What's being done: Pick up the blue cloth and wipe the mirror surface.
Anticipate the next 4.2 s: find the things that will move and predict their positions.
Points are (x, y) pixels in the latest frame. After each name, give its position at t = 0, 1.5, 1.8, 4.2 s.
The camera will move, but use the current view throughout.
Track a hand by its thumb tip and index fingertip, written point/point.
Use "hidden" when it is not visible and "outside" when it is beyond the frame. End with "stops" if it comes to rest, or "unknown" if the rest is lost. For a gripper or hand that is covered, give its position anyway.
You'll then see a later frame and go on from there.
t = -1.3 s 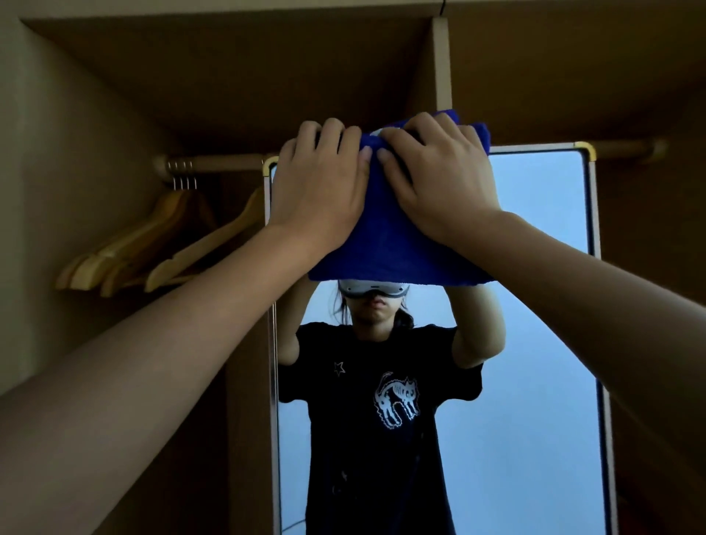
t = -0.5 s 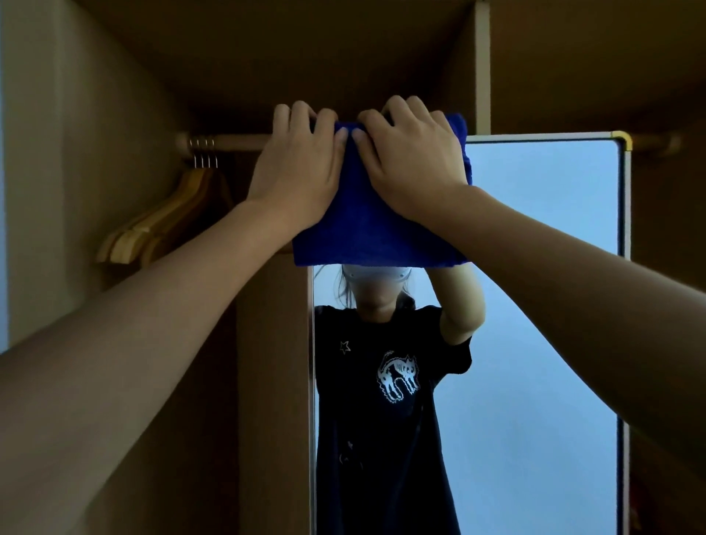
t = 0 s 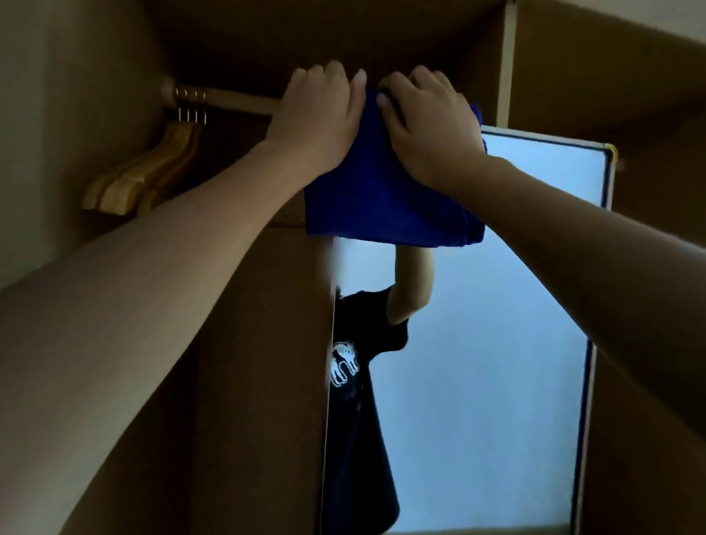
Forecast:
blue cloth: (384, 179) (384, 223) (384, 264) hidden
left hand: (361, 66)/(344, 96) (343, 141)/(346, 98) (348, 170)/(344, 122) unknown
right hand: (382, 94)/(381, 85) (329, 226)/(348, 168) (338, 264)/(357, 213) unknown

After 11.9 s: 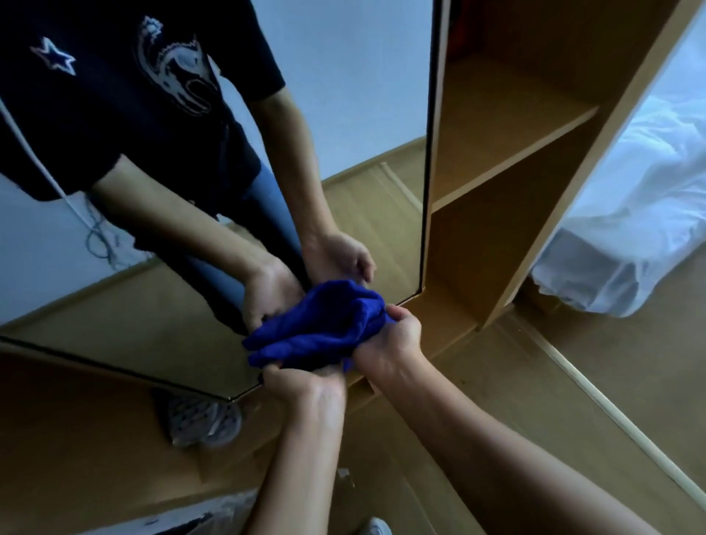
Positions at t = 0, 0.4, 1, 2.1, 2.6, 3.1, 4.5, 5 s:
blue cloth: (320, 325) (325, 338) (342, 349) (338, 331) (331, 345) (357, 327) (364, 321) (362, 332)
left hand: (274, 342)/(290, 310) (300, 346)/(305, 334) (333, 379)/(332, 383) (342, 353)/(334, 328) (337, 356)/(328, 331) (355, 335)/(356, 316) (361, 343)/(372, 317) (351, 352)/(362, 332)
right hand: (373, 309)/(352, 297) (356, 327)/(352, 325) (359, 318)/(353, 312) (367, 319)/(364, 311) (329, 352)/(332, 329) (355, 330)/(366, 311) (380, 309)/(380, 300) (374, 324)/(392, 315)

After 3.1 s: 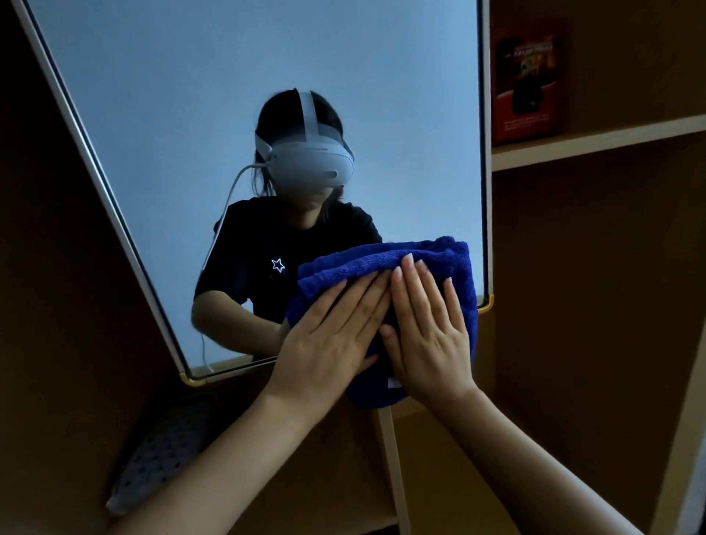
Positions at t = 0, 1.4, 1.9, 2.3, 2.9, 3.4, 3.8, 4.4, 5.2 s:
blue cloth: (386, 303) (400, 320) (393, 326) (284, 354) (236, 355) (309, 337) (386, 263) outside hidden
left hand: (383, 336)/(387, 274) (388, 336)/(410, 295) (371, 350)/(390, 305) (289, 390)/(297, 349) (248, 382)/(263, 344) (321, 371)/(337, 333) (395, 321)/(397, 272) (333, 7)/outside unknown
right hand: (384, 315)/(401, 262) (426, 308)/(432, 316) (413, 318)/(444, 328) (316, 359)/(352, 361) (276, 359)/(297, 352) (349, 348)/(362, 348) (427, 285)/(445, 251) outside unknown

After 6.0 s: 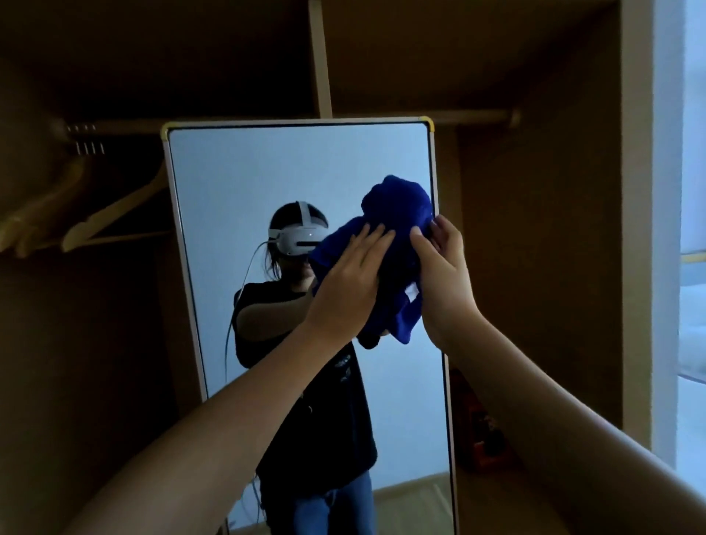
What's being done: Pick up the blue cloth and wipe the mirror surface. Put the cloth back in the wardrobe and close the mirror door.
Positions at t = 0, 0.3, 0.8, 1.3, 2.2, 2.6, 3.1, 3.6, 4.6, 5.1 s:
blue cloth: (392, 256) (448, 324) (516, 407) (499, 478) (486, 525) stops
framed full-length mirror door: (322, 386) (322, 386) (322, 386) (322, 386) (322, 386) (226, 377) (247, 383) (275, 389) (316, 354) (321, 355)
left hand: (381, 264)/(386, 232) (446, 344)/(450, 294) (551, 439)/(525, 378) (493, 495)/(510, 451) (497, 451)/(491, 434) (474, 447)/(464, 406) (461, 489)/(463, 434) outside/(439, 487) (383, 494)/(349, 446) (369, 486)/(335, 440)
right hand: (412, 230)/(431, 215) (460, 282)/(484, 282) (534, 377)/(538, 366) (524, 464)/(521, 449) (462, 367)/(447, 365) (458, 358)/(438, 351) (464, 389)/(449, 370) (431, 431)/(426, 402) (285, 333)/(311, 253) (284, 304)/(306, 235)

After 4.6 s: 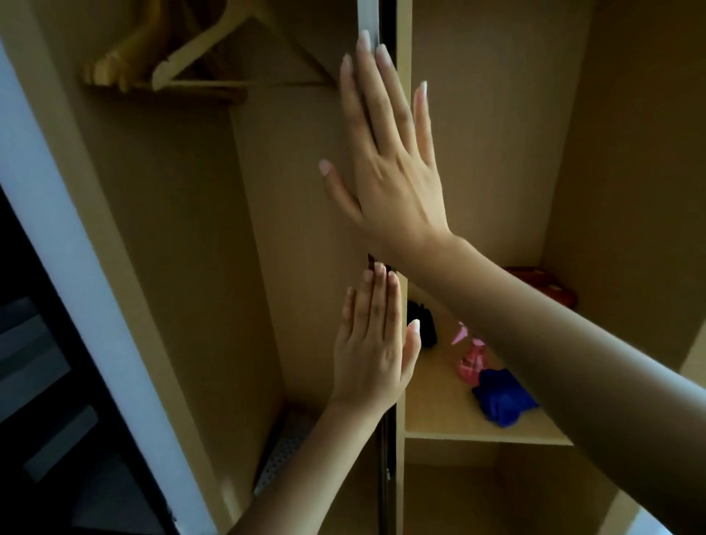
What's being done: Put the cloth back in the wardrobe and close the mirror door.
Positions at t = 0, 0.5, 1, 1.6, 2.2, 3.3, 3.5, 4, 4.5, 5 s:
blue cloth: (503, 397) (503, 397) (503, 397) (503, 397) (503, 397) (503, 397) (503, 397) (518, 394) (529, 386) (533, 395)
framed full-length mirror door: (375, 226) (373, 223) (374, 223) (374, 219) (376, 222) (418, 361) stops
left hand: (412, 318)/(385, 270) (402, 315)/(375, 269) (399, 290)/(375, 251) (400, 281)/(376, 242) (411, 312)/(398, 270) (523, 388)/(502, 365) (520, 389)/(502, 368) (508, 381)/(485, 381) (516, 401)/(511, 392) (516, 419)/(512, 405)
right hand: (332, 151)/(362, 62) (335, 132)/(361, 47) (343, 136)/(363, 65) (343, 144)/(363, 77) (395, 194)/(400, 141) (544, 364)/(543, 358) (541, 369)/(542, 365) (534, 383)/(541, 375) (557, 381)/(552, 361) (580, 402)/(585, 382)

